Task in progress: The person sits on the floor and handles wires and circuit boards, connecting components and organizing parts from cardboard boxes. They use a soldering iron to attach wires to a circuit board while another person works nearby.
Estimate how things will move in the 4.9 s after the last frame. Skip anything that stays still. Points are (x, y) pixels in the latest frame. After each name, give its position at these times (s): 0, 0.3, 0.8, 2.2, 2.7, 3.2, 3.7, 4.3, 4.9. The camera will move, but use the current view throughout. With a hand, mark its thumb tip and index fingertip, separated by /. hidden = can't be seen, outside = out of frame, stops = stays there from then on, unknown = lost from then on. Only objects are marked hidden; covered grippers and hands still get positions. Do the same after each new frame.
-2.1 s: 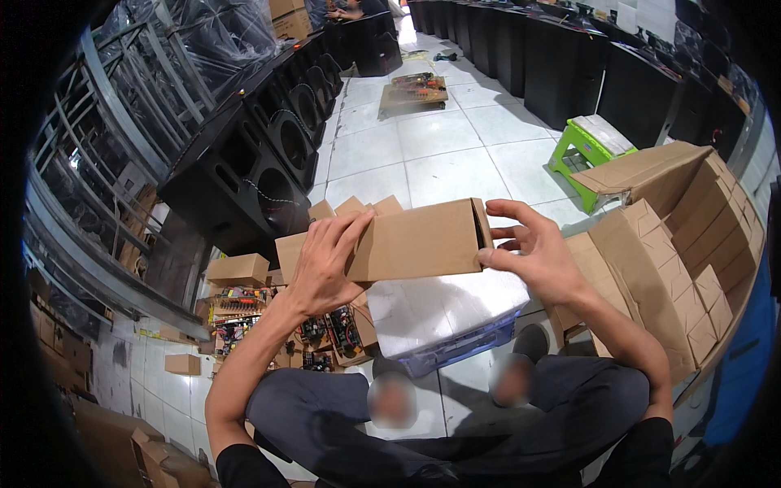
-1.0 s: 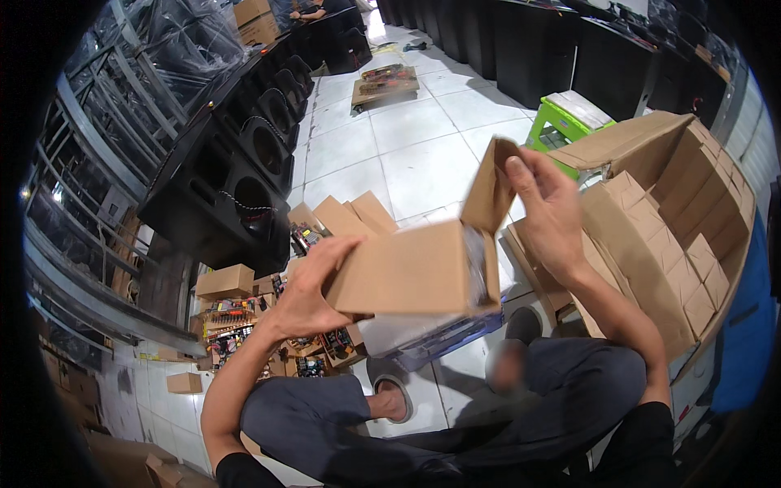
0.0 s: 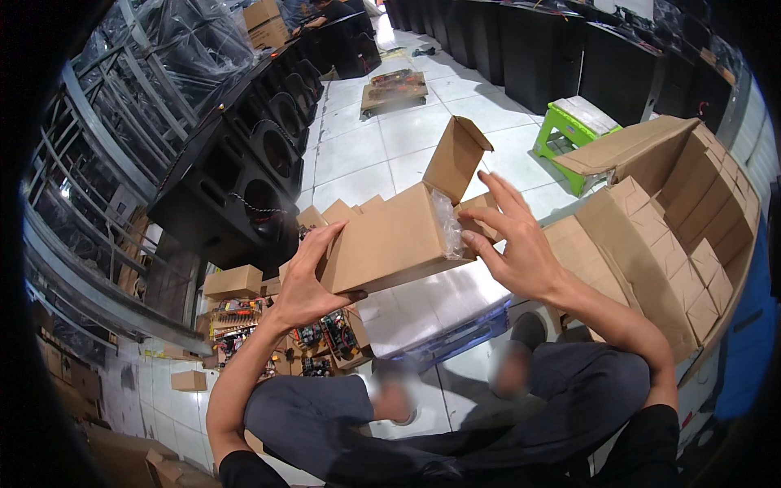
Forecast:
long brown cardboard box: (390, 240) (392, 244) (396, 243) (311, 242) (339, 202) (366, 214) (318, 243) stops
green amplifier circuit board with wires: hidden hidden hidden (590, 128) (511, 227) (493, 272) (441, 263) (415, 249) (418, 234)
clear plastic bag: (447, 223) (456, 226) (473, 225) (592, 130) (519, 215) (504, 259) (439, 237) (392, 226) (404, 227)
left hand: (358, 296)/(344, 222) (360, 297)/(351, 224) (364, 294)/(356, 222) (312, 258)/(281, 227) (350, 208)/(320, 194) (376, 211)/(354, 201) (464, 308)/(443, 190) (439, 317)/(401, 215) (438, 317)/(401, 227)
right hand: (473, 236)/(469, 217) (464, 240)/(470, 220) (489, 207)/(490, 208) outside (544, 40)/(528, 32) (549, 78)/(521, 67) (384, 88)/(377, 102) (428, 179)/(426, 170) (455, 177)/(449, 188)

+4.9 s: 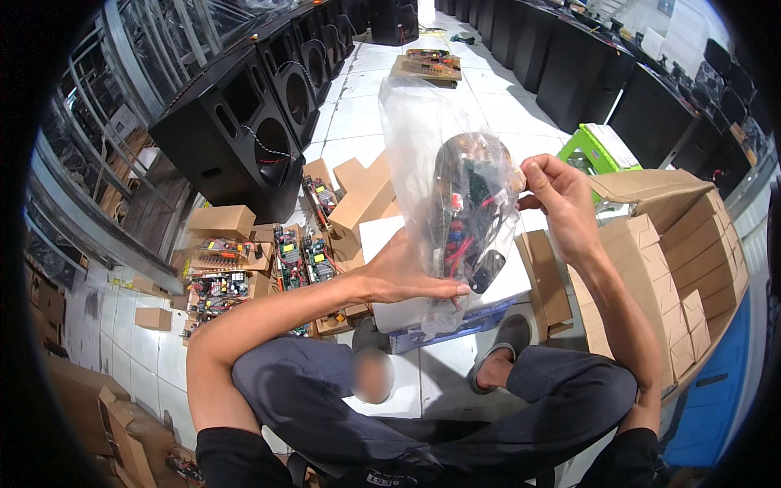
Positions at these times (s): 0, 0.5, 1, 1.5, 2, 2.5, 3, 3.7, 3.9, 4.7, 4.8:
green amplifier circuit board with wires: (467, 210) (468, 212) (467, 208) (480, 221) (535, 115) (612, 84) (515, 183) (431, 217) (420, 212) (434, 222) (444, 231)
clear plastic bag: (454, 199) (467, 205) (470, 215) (484, 233) (474, 238) (373, 166) (380, 146) (367, 142) (352, 155) (348, 212) (360, 225)
left hand: (468, 299)/(442, 198) (465, 303)/(448, 204) (462, 305)/(452, 214) (458, 314)/(451, 232) (455, 299)/(443, 233) (377, 192)/(383, 191) (374, 188)/(386, 190) (400, 186)/(397, 171) (387, 184)/(386, 172) (368, 213)/(371, 206) (373, 233)/(377, 224)
right hand: (523, 164)/(510, 173) (527, 152)/(512, 159) (549, 136)/(540, 128) (502, 140)/(504, 141) outside/(593, 6) (682, 1)/(674, 4) (509, 100)/(504, 98) (384, 166)/(405, 157) (451, 196)/(456, 176) (502, 203)/(496, 200) (510, 205)/(503, 202)

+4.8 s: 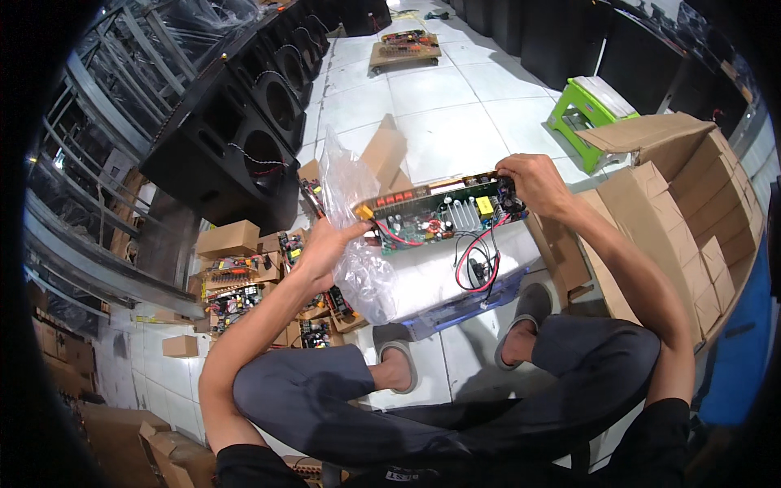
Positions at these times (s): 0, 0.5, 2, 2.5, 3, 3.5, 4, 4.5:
long brown cardboard box: (376, 161) (376, 161) (376, 161) (376, 161) (376, 161) (358, 169) (270, 147) (279, 204)
green amplifier circuit board with wires: (439, 211) (439, 236) stops
clear plastic bag: (354, 220) (345, 240) (392, 173) (416, 191) (493, 131) (508, 130) (496, 91) (438, 176)
left hand: (367, 225)/(372, 216) (351, 256)/(349, 256) (401, 194)/(401, 183) (428, 218)/(429, 201) (352, 179)/(336, 171) (372, 202)/(346, 178) (308, 242)/(272, 202) (330, 267)/(293, 224)
right hand: (505, 173)/(497, 171) (500, 195)/(491, 190) (459, 180)/(465, 132) (450, 213)/(443, 170) (504, 148)/(512, 132) (517, 144)/(523, 130) (505, 117)/(489, 90) (451, 212)/(432, 157)

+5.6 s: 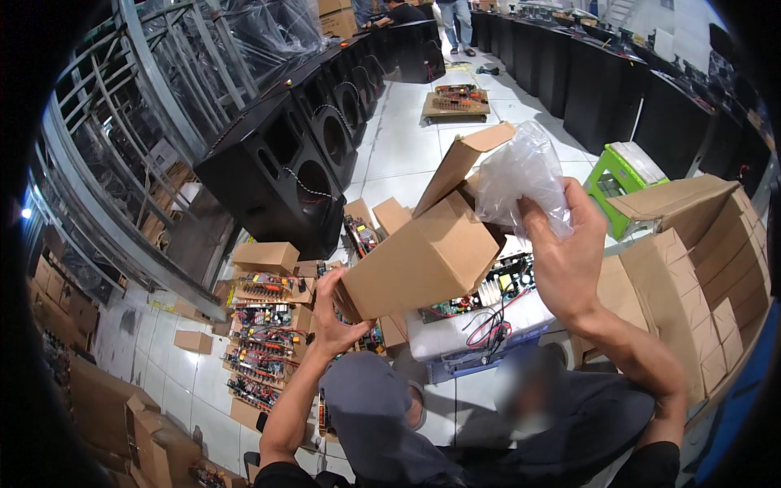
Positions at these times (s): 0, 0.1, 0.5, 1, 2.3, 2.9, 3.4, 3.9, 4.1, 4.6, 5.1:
long brown cardboard box: (409, 265) (408, 263) (408, 274) (433, 291) (358, 208) (375, 210) (425, 185) (413, 218) (438, 217) (435, 211) (435, 211)
clear plastic bag: (522, 181) (517, 182) (477, 234) hidden hidden hidden hidden hidden hidden hidden hidden
left hand: (373, 313)/(340, 271) (372, 311)/(339, 271) (369, 310)/(342, 272) (366, 321)/(348, 287) (345, 288)/(309, 252) (382, 229)/(353, 218) (441, 190)/(412, 178) (430, 230)/(414, 225) (433, 228)/(417, 221) (384, 214)/(372, 203) (425, 184)/(416, 170)
right hand: (524, 201)/(526, 193) (516, 208)/(515, 198) (483, 259)/(484, 230) (511, 327)/(488, 302) (491, 270)/(480, 252) (486, 304)/(479, 291) (496, 299)/(485, 278) (458, 322)/(457, 310) (470, 307)/(473, 297) (499, 362)/(504, 354) (513, 379)/(520, 377)

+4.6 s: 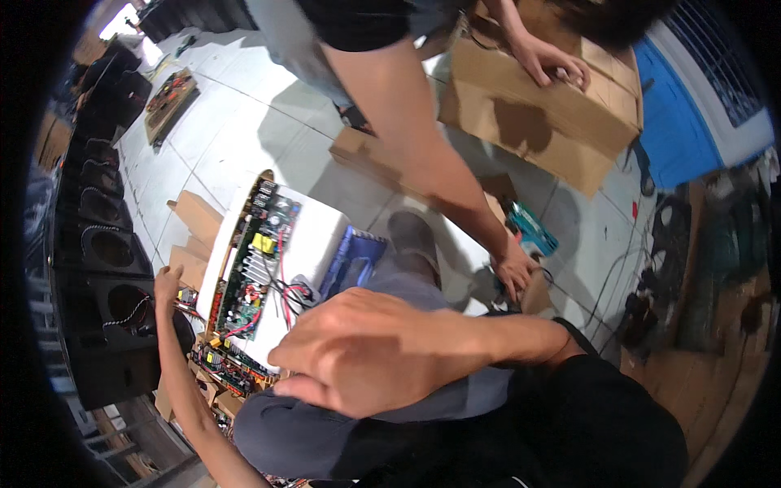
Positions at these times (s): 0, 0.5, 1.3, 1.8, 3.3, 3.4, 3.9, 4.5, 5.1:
left hand: (183, 260)/(170, 260) (159, 225)/(149, 217) (174, 255)/(172, 242) (213, 271)/(218, 263) (362, 348)/(359, 313) (369, 357)/(362, 324) (373, 357)/(370, 322) (384, 358)/(376, 319) (385, 360)/(377, 321)
right hand: (284, 376)/(288, 354) (312, 382)/(327, 361) (346, 407)/(336, 369) (367, 438)/(351, 390) (425, 317)/(415, 288) (399, 338)/(386, 311) (376, 315)/(373, 306) (402, 338)/(403, 334) (406, 343)/(406, 338)

